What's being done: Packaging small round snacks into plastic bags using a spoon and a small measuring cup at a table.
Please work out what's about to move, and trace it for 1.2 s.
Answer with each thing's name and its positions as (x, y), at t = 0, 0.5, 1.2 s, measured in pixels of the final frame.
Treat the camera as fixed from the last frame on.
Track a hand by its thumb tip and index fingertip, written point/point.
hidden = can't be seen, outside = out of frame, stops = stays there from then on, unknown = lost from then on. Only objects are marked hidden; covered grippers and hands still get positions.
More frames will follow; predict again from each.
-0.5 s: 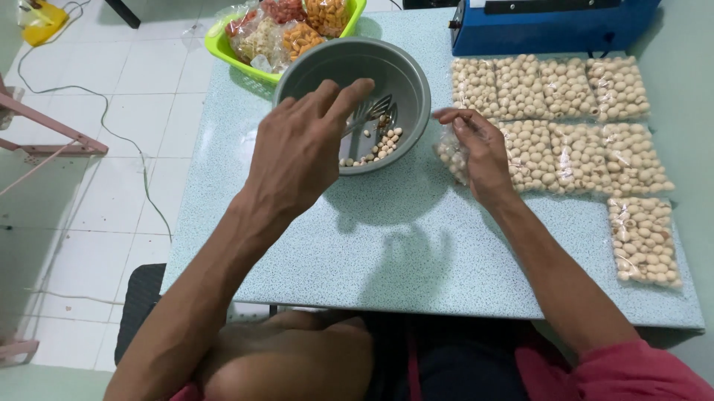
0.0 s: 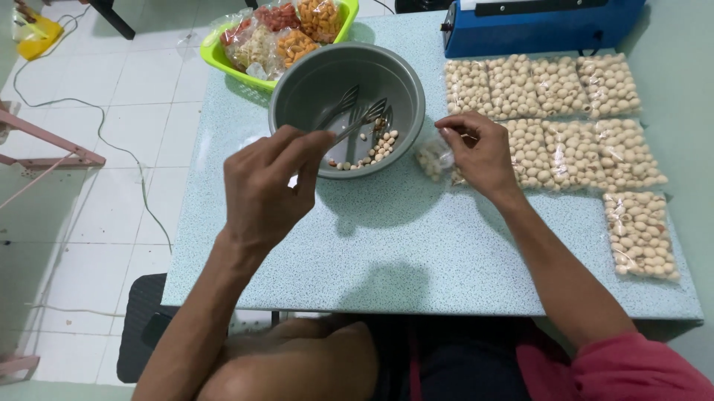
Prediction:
small partly filled plastic bag of round snacks: (435, 158) (448, 152) hidden
left hand: (326, 145)/(331, 141) (384, 176)/(388, 169) (495, 266)/(529, 179)
right hand: (445, 132)/(439, 124) (472, 111)/(466, 103) (521, 249)/(480, 152)

